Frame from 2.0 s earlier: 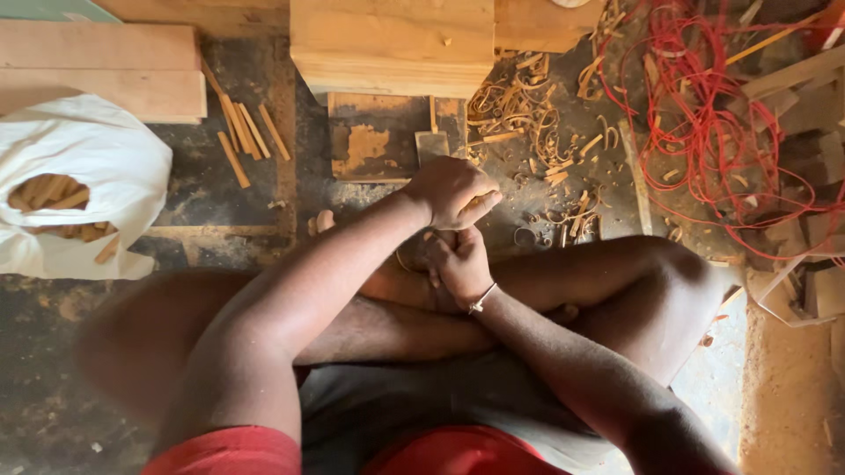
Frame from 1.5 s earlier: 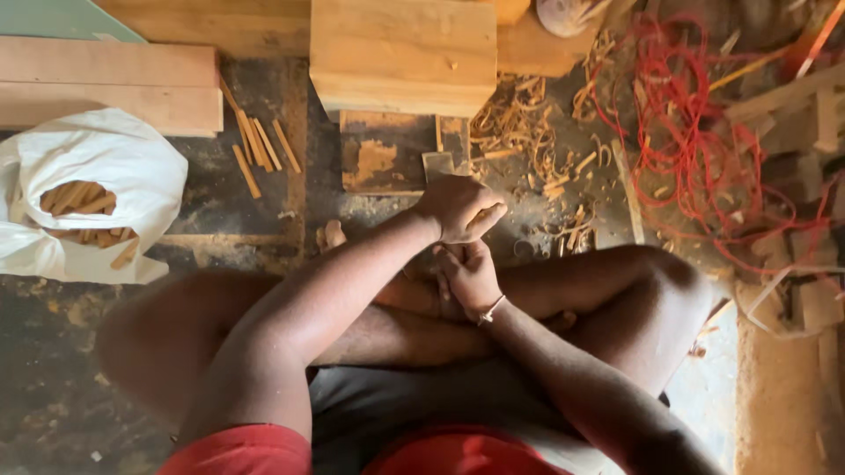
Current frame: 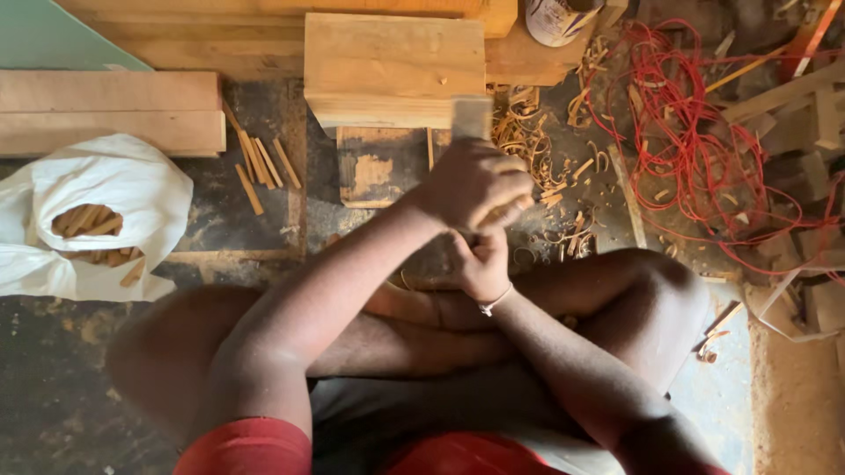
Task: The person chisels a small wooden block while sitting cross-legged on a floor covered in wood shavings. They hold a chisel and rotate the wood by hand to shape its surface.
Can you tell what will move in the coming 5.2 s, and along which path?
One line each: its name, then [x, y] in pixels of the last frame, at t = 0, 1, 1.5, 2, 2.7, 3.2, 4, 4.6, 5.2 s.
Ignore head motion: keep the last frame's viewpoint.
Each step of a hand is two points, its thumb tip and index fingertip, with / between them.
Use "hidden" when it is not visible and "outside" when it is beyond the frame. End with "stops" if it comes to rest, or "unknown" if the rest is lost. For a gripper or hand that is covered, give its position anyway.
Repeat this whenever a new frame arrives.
wide-bladed metal chisel: [473, 178] [446, 203] [460, 203] [536, 212] [460, 212] [514, 213] [484, 217] [485, 216] [450, 243]
small thin wooden stick: [430, 149] [430, 149] [447, 153] [458, 155] [533, 171] [510, 90] [435, 155] [441, 146] [446, 138]
left hand: [525, 196]/[509, 196] [502, 194]/[496, 189] [477, 142]/[471, 149] [431, 164]/[433, 158] [546, 167]/[547, 164] [513, 123]/[491, 42] [433, 169]/[421, 171] [446, 125]/[433, 129] [496, 240]/[485, 238]
right hand: [449, 229]/[456, 219] [435, 241]/[441, 231] [450, 224]/[462, 176] [516, 223]/[543, 184] [451, 259]/[449, 227] [493, 224]/[508, 193] [466, 235]/[470, 207] [463, 246]/[504, 198] [442, 276]/[448, 267]

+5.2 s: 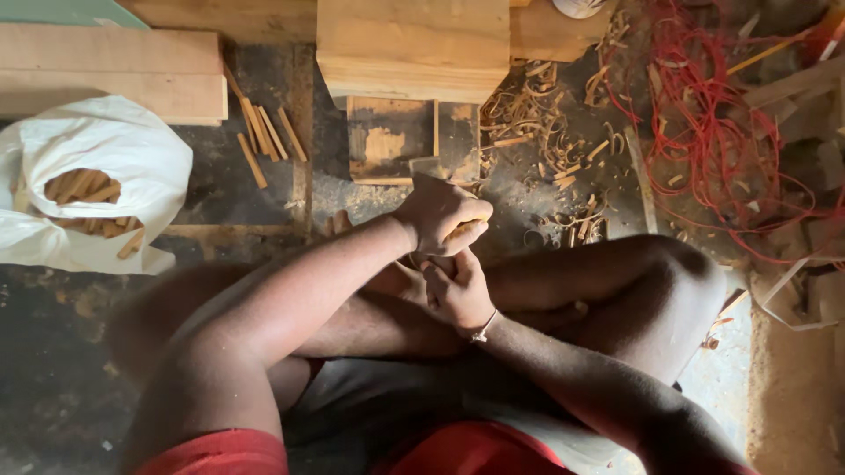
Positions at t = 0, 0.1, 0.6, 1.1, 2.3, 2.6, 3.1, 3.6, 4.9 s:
wide-bladed metal chisel: [434, 231] [436, 224] [434, 188] [469, 185] [436, 211] [434, 187] [461, 170] [493, 193] [430, 223]
small thin wooden stick: [436, 127] [436, 127] [436, 127] [436, 127] [436, 127] [436, 127] [429, 134] [421, 141] [411, 124]
left hand: [482, 228]/[471, 225] [482, 222]/[469, 219] [484, 188]/[467, 191] [522, 200]/[492, 206] [487, 200]/[475, 206] [487, 169]/[473, 171] [475, 118]/[468, 120] [422, 155]/[416, 141] [456, 189]/[453, 197]
right hand: [426, 266]/[432, 256] [424, 262]/[429, 250] [428, 226]/[431, 215] [449, 234]/[456, 216] [428, 250]/[431, 238] [424, 222]/[429, 213] [449, 209]/[473, 149] [471, 229]/[503, 181] [420, 261]/[432, 213]

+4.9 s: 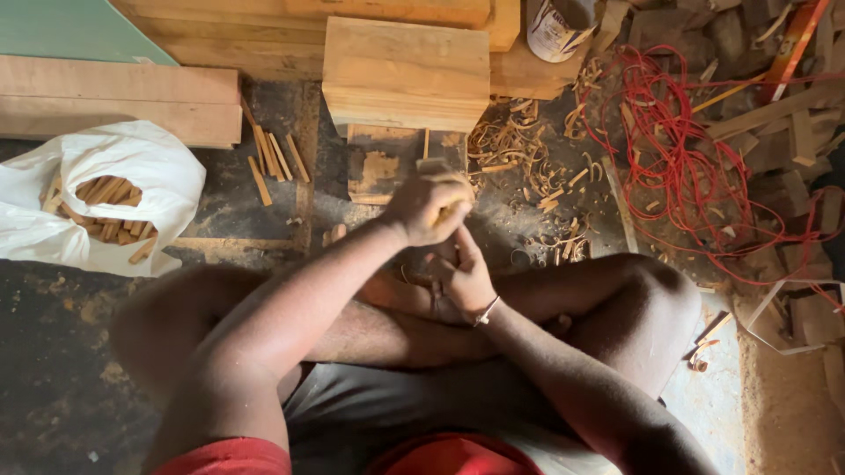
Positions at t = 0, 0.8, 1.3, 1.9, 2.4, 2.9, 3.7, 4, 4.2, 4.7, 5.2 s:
wide-bladed metal chisel: [440, 224] [442, 182] [439, 185] [466, 187] [459, 198] [454, 203] [464, 204] [466, 194] [458, 194] [453, 196] [460, 206]
small thin wooden stick: [298, 157] [298, 157] [298, 157] [298, 157] [298, 157] [298, 157] [298, 157] [298, 157] [298, 157] [315, 136] [339, 107]
left hand: [463, 190]/[461, 198] [493, 161]/[493, 150] [491, 156]/[490, 151] [425, 155]/[424, 163] [415, 175]/[418, 165] [411, 127]/[413, 128] outside [267, 142]/[263, 136] [272, 151]/[260, 137] [291, 125]/[295, 125] [330, 99]/[318, 66]
right hand: [431, 261]/[442, 218] [430, 214]/[434, 208] [425, 219]/[428, 209] [450, 227]/[476, 177] [444, 237]/[469, 189] [440, 234]/[460, 188] [449, 239]/[468, 195] [444, 234]/[469, 188] [441, 234]/[464, 189] [437, 233]/[460, 189] [443, 244]/[464, 195]

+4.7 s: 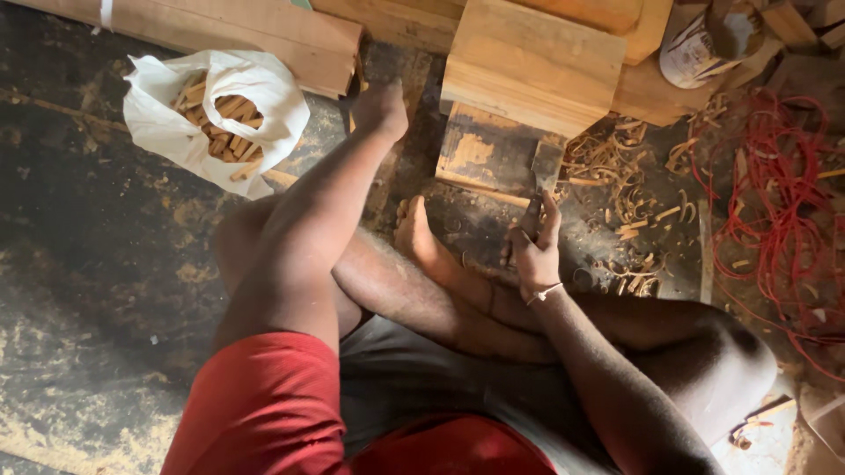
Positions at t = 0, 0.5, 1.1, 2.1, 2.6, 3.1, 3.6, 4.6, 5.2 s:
wide-bladed metal chisel: [537, 198] [543, 209] [542, 208] [535, 208] [536, 207] [537, 209] [538, 221] [513, 235] [522, 212]
small thin wooden stick: [428, 105] [458, 84] [481, 75] [498, 148] [505, 168] [509, 152] [518, 146] stops
left hand: [392, 97]/[395, 97] [449, 76]/[446, 42] [478, 70]/[473, 34] [481, 128]/[485, 125] [493, 157]/[500, 141] [509, 190]/[505, 174] [504, 166]/[519, 141] [557, 253]/[542, 249] [571, 228]/[551, 226]
right hand: [511, 231]/[545, 193] [516, 243]/[549, 199] [515, 242]/[548, 201] [510, 238]/[541, 201] [511, 237]/[546, 199] [513, 238]/[545, 202] [510, 252]/[544, 215] [495, 270]/[496, 267] [505, 242]/[505, 241]

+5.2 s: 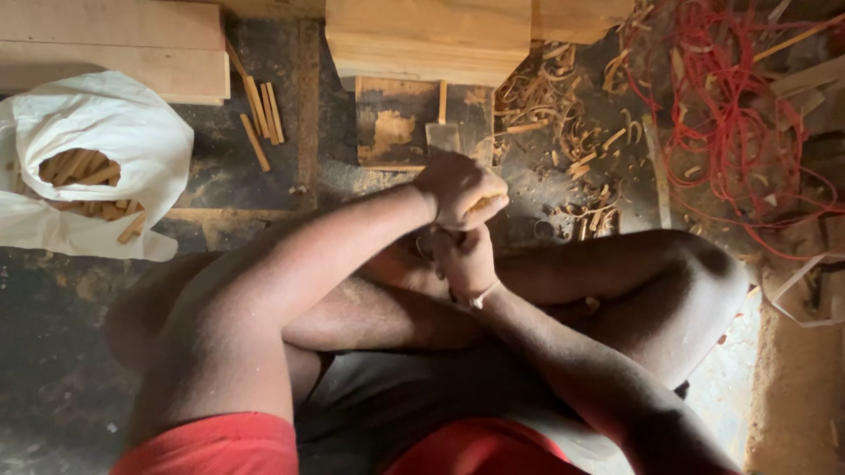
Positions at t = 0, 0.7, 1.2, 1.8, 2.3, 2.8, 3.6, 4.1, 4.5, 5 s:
wide-bladed metal chisel: [446, 195] [463, 163] [500, 186] [502, 177] [499, 177] [505, 180] [498, 184] [476, 184] [468, 183] [465, 186]
small thin wooden stick: [442, 108] [442, 108] [442, 108] [426, 103] [474, 114] [467, 152] [469, 114] [423, 110] [427, 111] [440, 100]
left hand: [502, 204]/[481, 205] [511, 156]/[506, 153] [559, 235]/[537, 223] [441, 124]/[414, 97] [463, 152]/[466, 137] [465, 151]/[464, 145] [462, 114]/[460, 109] [425, 139]/[416, 119] [418, 143]/[419, 127] [430, 127]/[429, 122]
right hand: [435, 233]/[435, 231] [434, 183]/[442, 174] [466, 230]/[477, 216] [473, 203]/[514, 160] [472, 205]/[509, 165] [478, 203]/[515, 165] [480, 200]/[511, 169] [453, 210]/[484, 165] [445, 215]/[474, 167] [447, 229]/[476, 175]

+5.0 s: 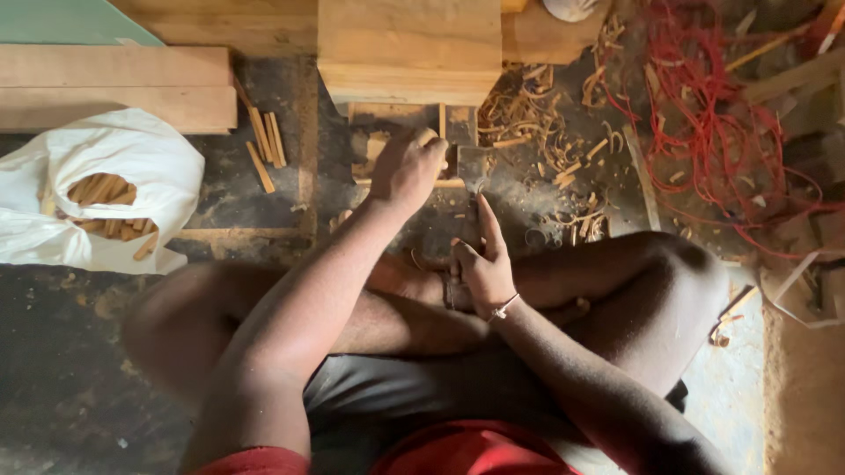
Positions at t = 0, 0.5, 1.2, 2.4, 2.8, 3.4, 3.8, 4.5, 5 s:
wide-bladed metal chisel: [470, 206] [459, 235] [454, 216] [523, 187] [505, 187] [469, 201] [458, 227] [446, 225] [447, 226]
left hand: [435, 155]/[434, 150] [506, 241]/[497, 248] [504, 220]/[487, 219] [462, 141]/[474, 143] [446, 159]/[444, 145] [428, 153]/[434, 132] [495, 222]/[480, 225] stops
right hand: [454, 247]/[480, 196] [453, 277]/[452, 266] [443, 252]/[448, 255] [496, 208]/[528, 172] [483, 207]/[505, 171] [448, 234]/[471, 189] [443, 255]/[447, 235] [437, 256]/[443, 250] [438, 260]/[442, 249]

